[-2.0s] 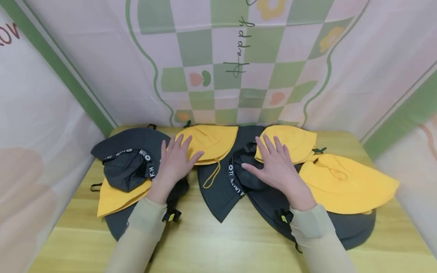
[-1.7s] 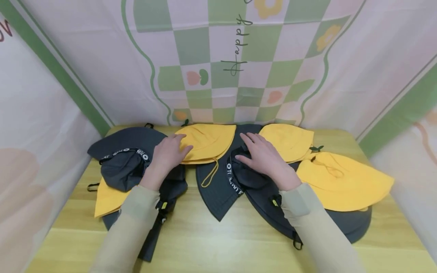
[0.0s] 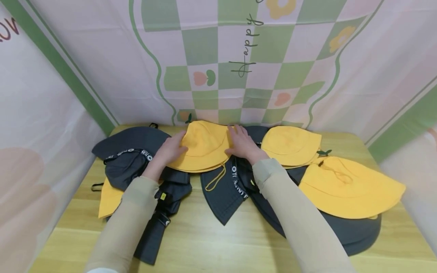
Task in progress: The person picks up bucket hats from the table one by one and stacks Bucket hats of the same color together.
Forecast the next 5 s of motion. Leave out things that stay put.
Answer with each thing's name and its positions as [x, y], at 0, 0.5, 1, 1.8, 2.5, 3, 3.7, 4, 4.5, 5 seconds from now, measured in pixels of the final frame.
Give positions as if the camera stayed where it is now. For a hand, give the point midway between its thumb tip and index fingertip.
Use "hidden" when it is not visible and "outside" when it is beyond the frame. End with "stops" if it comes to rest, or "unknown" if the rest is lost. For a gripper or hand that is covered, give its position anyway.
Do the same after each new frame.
yellow bucket hat: [203, 146] [206, 143] [210, 141] [220, 143] [229, 157] stops
left hand: [196, 139] [198, 134] [201, 133] [209, 132] [220, 143] [218, 145] unknown
right hand: [236, 137] [240, 129] [246, 125] [259, 127] [270, 147] [286, 139] [301, 135] [302, 135] [302, 138] [301, 131]

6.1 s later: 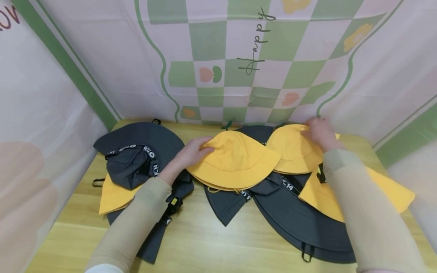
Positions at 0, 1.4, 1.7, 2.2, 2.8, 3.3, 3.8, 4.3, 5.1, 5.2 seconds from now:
yellow bucket hat: [234, 159] [232, 158] [227, 158] [221, 159] [214, 173] hidden hidden hidden hidden hidden
yellow bucket hat: [296, 149] [310, 134] [293, 138] [276, 147] [254, 155] [247, 157] stops
left hand: [223, 143] [226, 142] [229, 141] [232, 138] [234, 136] [239, 138] [238, 142] [239, 143] [232, 144] [232, 145]
right hand: [313, 129] [335, 107] [319, 112] [300, 123] [281, 132] [275, 135] [271, 136] [269, 135] [271, 138] [272, 138]

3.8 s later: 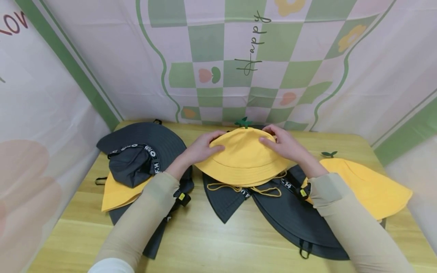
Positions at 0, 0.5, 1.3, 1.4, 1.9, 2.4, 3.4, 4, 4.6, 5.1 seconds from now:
yellow bucket hat: [358, 186] [358, 186] [358, 186] [358, 186] [358, 186] [358, 186] [342, 190] [341, 189] [340, 180] [331, 176]
right hand: [269, 135] [267, 135] [269, 137] [270, 137] [282, 137] [306, 137] [340, 159] [342, 156] [348, 154] [348, 151]

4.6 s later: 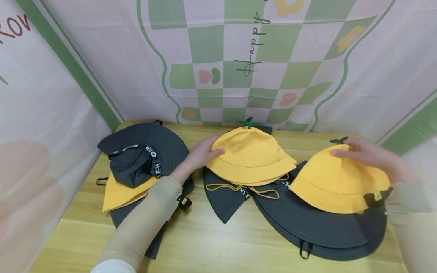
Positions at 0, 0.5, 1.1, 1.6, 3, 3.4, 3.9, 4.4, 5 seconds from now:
yellow bucket hat: [250, 155] [250, 155] [243, 156] [233, 155] [223, 141] hidden hidden hidden hidden
yellow bucket hat: [338, 180] [329, 176] [303, 167] [286, 161] [255, 159] [251, 157] stops
right hand: [348, 154] [348, 152] [322, 143] [305, 138] [274, 133] [269, 132] [264, 132] [268, 127] [277, 135]

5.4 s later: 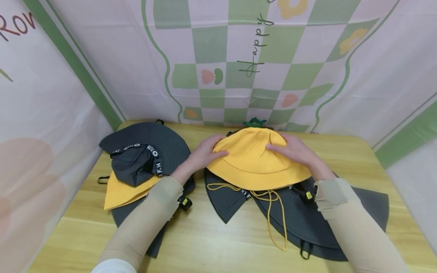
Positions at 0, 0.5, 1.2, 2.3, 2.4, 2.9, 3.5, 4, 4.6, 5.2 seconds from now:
yellow bucket hat: [123, 193] [123, 193] [123, 193] [123, 193] [123, 193] [126, 193] [125, 188] [118, 174] [110, 164] [100, 145]
dark gray bucket hat with lettered band: [142, 152] [142, 152] [142, 152] [142, 152] [142, 152] [142, 152] [145, 151] [148, 144] [145, 139] [152, 143]
left hand: [239, 146] [238, 144] [212, 151] [132, 164] [128, 167] [124, 176] [130, 168] [123, 149] [107, 138] [86, 121]

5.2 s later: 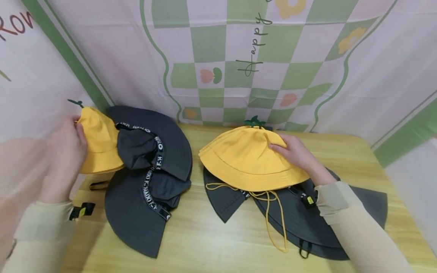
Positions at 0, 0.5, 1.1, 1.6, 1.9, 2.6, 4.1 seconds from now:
yellow bucket hat: [253, 159] [253, 158] [253, 158] [254, 158] [263, 162] [269, 163] [273, 165]
yellow bucket hat: [98, 142] [106, 120] [154, 119] [186, 129] [201, 139] [213, 144] [217, 146]
dark gray bucket hat with lettered band: [149, 140] [139, 136] stops
left hand: [86, 119] [80, 106] [124, 109] [154, 119] [171, 126] [196, 127] [208, 134]
right hand: [278, 144] [278, 144] [281, 142] [279, 141] [278, 139] [279, 133] [283, 129]

